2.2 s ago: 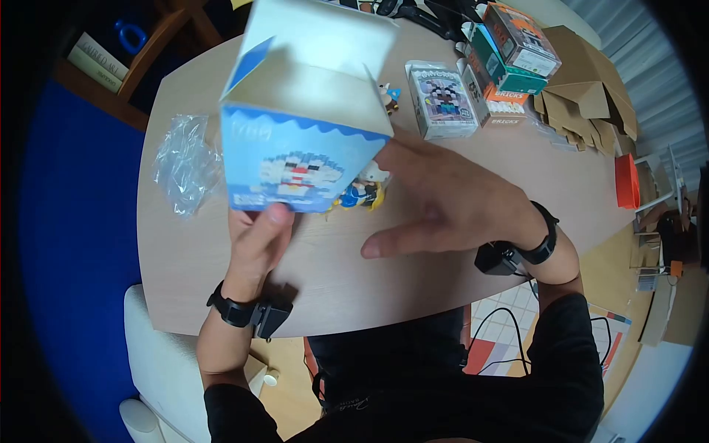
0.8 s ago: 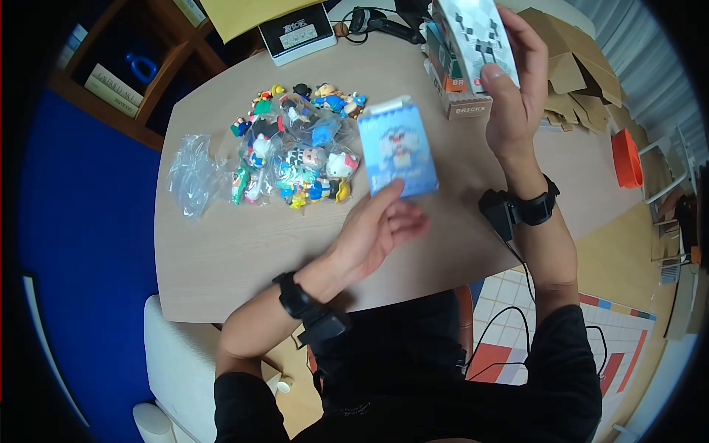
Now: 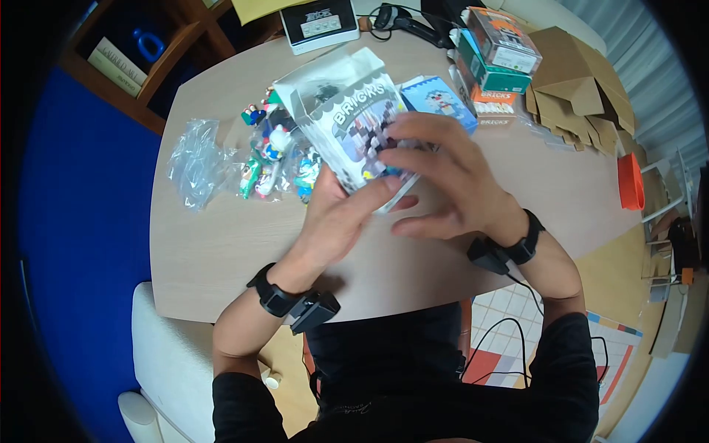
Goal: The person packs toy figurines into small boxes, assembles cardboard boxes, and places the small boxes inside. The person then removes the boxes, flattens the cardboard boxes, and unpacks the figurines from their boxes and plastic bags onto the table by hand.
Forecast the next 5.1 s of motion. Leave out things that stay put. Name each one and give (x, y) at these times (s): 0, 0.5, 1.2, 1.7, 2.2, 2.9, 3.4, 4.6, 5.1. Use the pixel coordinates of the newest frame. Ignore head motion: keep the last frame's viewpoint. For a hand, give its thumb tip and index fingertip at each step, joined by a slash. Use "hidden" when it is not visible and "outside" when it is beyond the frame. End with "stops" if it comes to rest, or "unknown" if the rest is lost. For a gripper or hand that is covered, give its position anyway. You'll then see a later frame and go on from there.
white Bricks toy box: (354, 127) (336, 194) (380, 214) (395, 251) (347, 188) (432, 88) (432, 75) stops
clear plastic zip bag: hidden (335, 170) (390, 141) (318, 103) (256, 140) (256, 140) (256, 140) (247, 146) (251, 125)
black-haired figurine in blue and yellow: hidden hidden (390, 146) (330, 82) (257, 138) (257, 138) (257, 138) (252, 142) (251, 118)
Mickey Mouse figurine: hidden hidden (405, 193) (315, 129) (265, 165) (265, 165) (265, 165) (255, 169) (257, 144)
red figurine with white hair: hidden hidden (365, 193) (286, 104) (244, 159) (244, 159) (244, 159) (233, 164) (235, 142)
left hand: (394, 178)/(382, 130) (330, 260)/(341, 177) (353, 271)/(374, 213) (355, 290)/(377, 261) (337, 252)/(356, 197) (309, 211)/(349, 171) (327, 214)/(354, 180) (337, 201)/(349, 173) (315, 167)/(323, 148)
right hand: (399, 221)/(391, 159) (359, 172)/(350, 136) (423, 105)/(413, 111) (394, 58)/(374, 60) (384, 90)/(365, 81) (462, 94)/(474, 55) (437, 143)/(408, 100) (288, 149)/(288, 107) (279, 113)/(284, 97)

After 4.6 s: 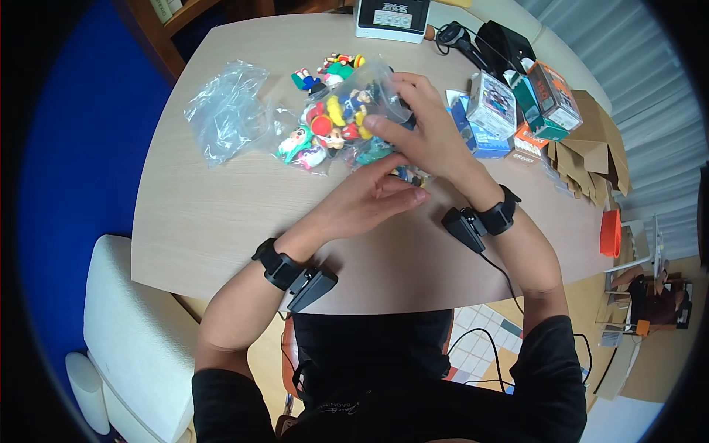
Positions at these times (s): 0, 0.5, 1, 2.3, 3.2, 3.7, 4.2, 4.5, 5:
clear plastic zip bag: (349, 109) (337, 88) (378, 59) (383, 121) (393, 165) (362, 126) (372, 132) (394, 136) (418, 144)
black-haired figurine in blue and yellow: (354, 106) (337, 81) (378, 49) (382, 114) (388, 166) (413, 136) (428, 113) stops
Mickey Mouse figurine: (340, 136) (332, 110) (366, 83) (352, 138) (368, 187) (337, 144) (342, 156) (364, 155) (392, 159)
red figurine with white hair: (320, 122) (310, 99) (348, 69) (337, 105) (355, 153) (320, 115) (327, 118) (354, 120) (386, 129)
left hand: (418, 194)/(427, 170) (390, 154)/(396, 138) (381, 135)/(383, 119) (300, 103)/(342, 92) (322, 131)/(359, 129) (299, 103)/(329, 95) (300, 117)/(332, 102) (314, 116)/(348, 104) (348, 126)/(355, 137)
right hand: (376, 128)/(383, 86) (361, 88)/(367, 74) (403, 59)/(393, 54) (446, 138)/(434, 123) (413, 174)/(393, 154) (439, 133)/(425, 119) (445, 132)/(435, 119) (424, 149)/(415, 138) (436, 147)/(415, 131)

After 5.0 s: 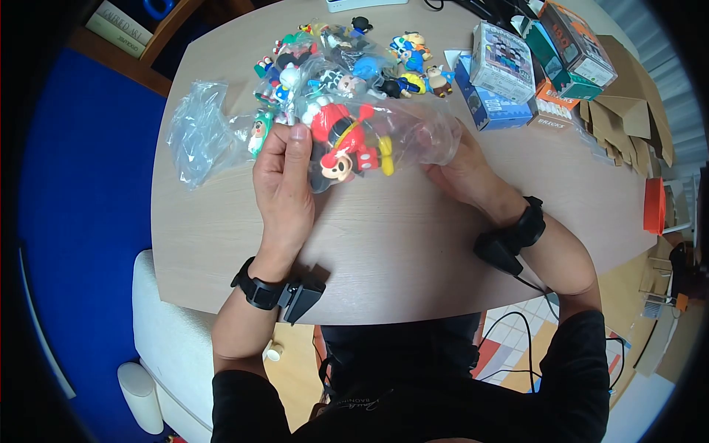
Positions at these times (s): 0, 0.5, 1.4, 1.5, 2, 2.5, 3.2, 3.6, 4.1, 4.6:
clear plastic zip bag: (379, 138) (377, 161) (387, 127) (390, 124) (388, 129) (370, 125) (326, 117) (317, 108) (352, 144) (368, 174)
Mickey Mouse figurine: (354, 162) (356, 183) (372, 143) (373, 139) (374, 143) (371, 144) (420, 141) (425, 59) (406, 72) (406, 72)
red figurine with white hair: (335, 126) (353, 143) (359, 105) (362, 99) (364, 106) (357, 100) (307, 90) (293, 86) (335, 118) (357, 146)
left hand: (295, 130)/(309, 139) (313, 140)/(322, 147) (318, 127)/(328, 146) (330, 133)/(337, 153) (314, 138)/(319, 151) (284, 123)/(299, 135) (246, 116)/(270, 107) (228, 120)/(250, 118) (264, 167)/(274, 176) (304, 198)/(308, 205)
right hand: (417, 132)/(389, 113) (378, 186)/(372, 175) (411, 140)/(402, 135) (412, 136)/(403, 132) (414, 135)/(403, 127) (408, 146)/(404, 137) (435, 112)/(425, 137) (465, 70)/(436, 93) (413, 136)/(386, 130) (397, 180)/(368, 151)

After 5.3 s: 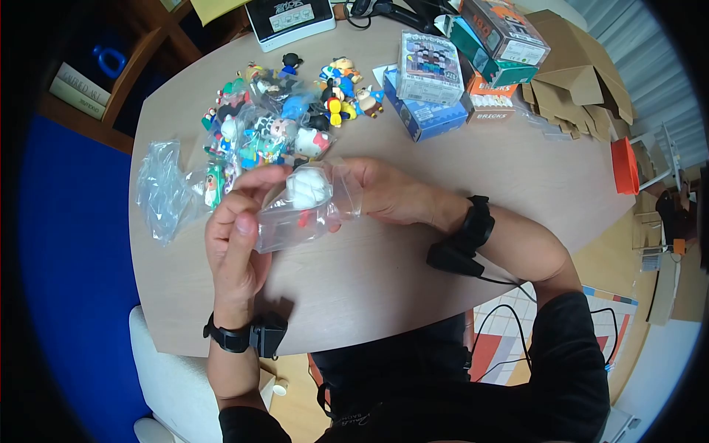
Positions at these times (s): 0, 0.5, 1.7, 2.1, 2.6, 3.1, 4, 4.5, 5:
clear plastic zip bag: (308, 204) (304, 193) (199, 152) (197, 150) (149, 183) (136, 167) (138, 173) (119, 175) (152, 177)
red figurine with white hair: (311, 190) (307, 192) (349, 93) stops
left hand: (241, 219)/(262, 217) (270, 188)/(271, 190) (159, 183)/(168, 177) (161, 185)/(169, 173) (149, 197)/(175, 178) (194, 167)/(174, 151) (140, 182)/(138, 177) (109, 190)/(107, 181) (174, 223)/(152, 201)
right hand: (327, 215)/(298, 194) (321, 207)/(313, 192) (362, 107)/(361, 86) (357, 116)/(358, 88) (354, 119)/(357, 88) stops

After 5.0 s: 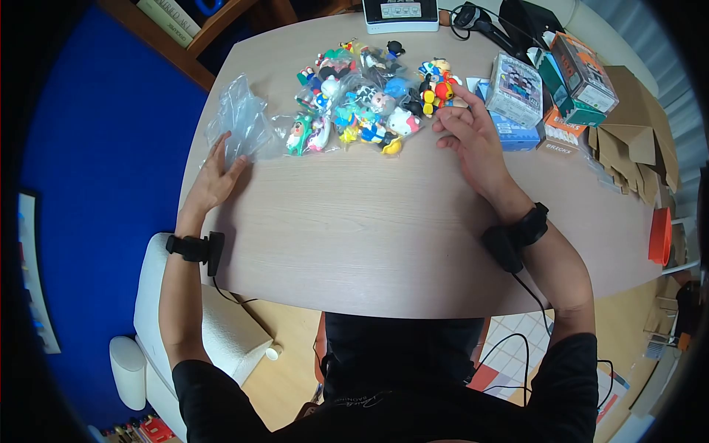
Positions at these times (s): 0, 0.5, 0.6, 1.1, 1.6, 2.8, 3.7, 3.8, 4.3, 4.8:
clear plastic zip bag: (237, 109) (183, 99) (240, 108) (253, 117) (245, 120) stops
clear plastic zip bag: (299, 133) (299, 133) (299, 133) (299, 133) (299, 133) (381, 127) (384, 136) (383, 138) (377, 141) (391, 151)
green dinosaur-costume figurine: (298, 133) (298, 133) (298, 133) (298, 133) (298, 133) (384, 130) (372, 142) (371, 143) (367, 145) (382, 152)
pink and white bunny figurine: (318, 134) (318, 134) (318, 134) (318, 134) (318, 134) (354, 119) (348, 149) (348, 149) (343, 150) (360, 157)
left hand: (245, 157)/(227, 132) (189, 128)/(191, 115) (231, 130)/(231, 115) (275, 116)/(259, 99) (260, 103)/(249, 91) (331, 110)/(369, 83) (326, 124)/(349, 116) (323, 123)/(349, 115) (322, 123)/(351, 118) (332, 128)/(359, 119)
right hand: (446, 116)/(450, 89) (446, 118)/(451, 89) (446, 117)/(450, 89) (448, 115)/(451, 87) (426, 134)/(418, 116) (428, 134)/(410, 129) (443, 128)/(430, 116) (444, 130)/(433, 119) (437, 139)/(438, 119) (412, 171)/(404, 157)

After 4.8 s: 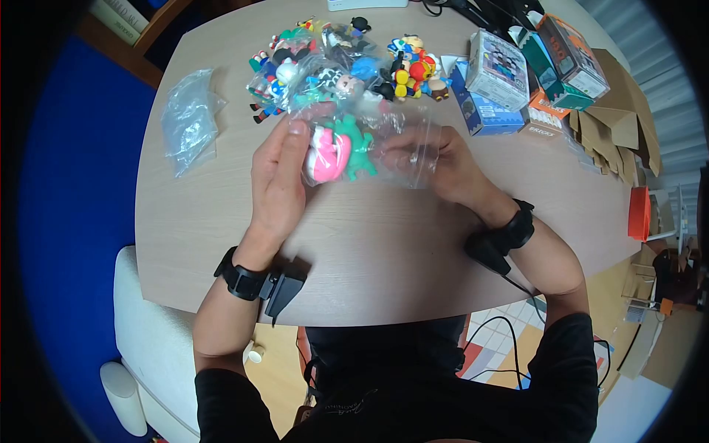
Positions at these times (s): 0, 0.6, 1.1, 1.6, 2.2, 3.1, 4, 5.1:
clear plastic zip bag: (366, 144) (375, 149) (314, 101) (375, 145) (367, 150) (370, 151) (212, 67) (191, 109)
green dinosaur-costume figurine: (356, 147) (381, 139) (436, 81) (403, 44) stops
pink and white bunny figurine: (328, 154) (339, 152) (264, 126) (321, 154) (331, 149) (363, 166) (369, 31) (369, 31)
left hand: (294, 123)/(325, 109) (312, 128)/(337, 115) (237, 105)/(258, 101) (287, 118)/(321, 121) (279, 113)/(306, 94) (297, 117)/(326, 98) (169, 106)/(165, 88) (239, 136)/(210, 112)
right hand: (391, 166)/(380, 150) (386, 169)/(386, 137) (453, 95)/(422, 97) (428, 112)/(409, 95) (394, 170)/(376, 145) (393, 169)/(385, 160) (416, 108)/(401, 83) (407, 119)/(393, 95)

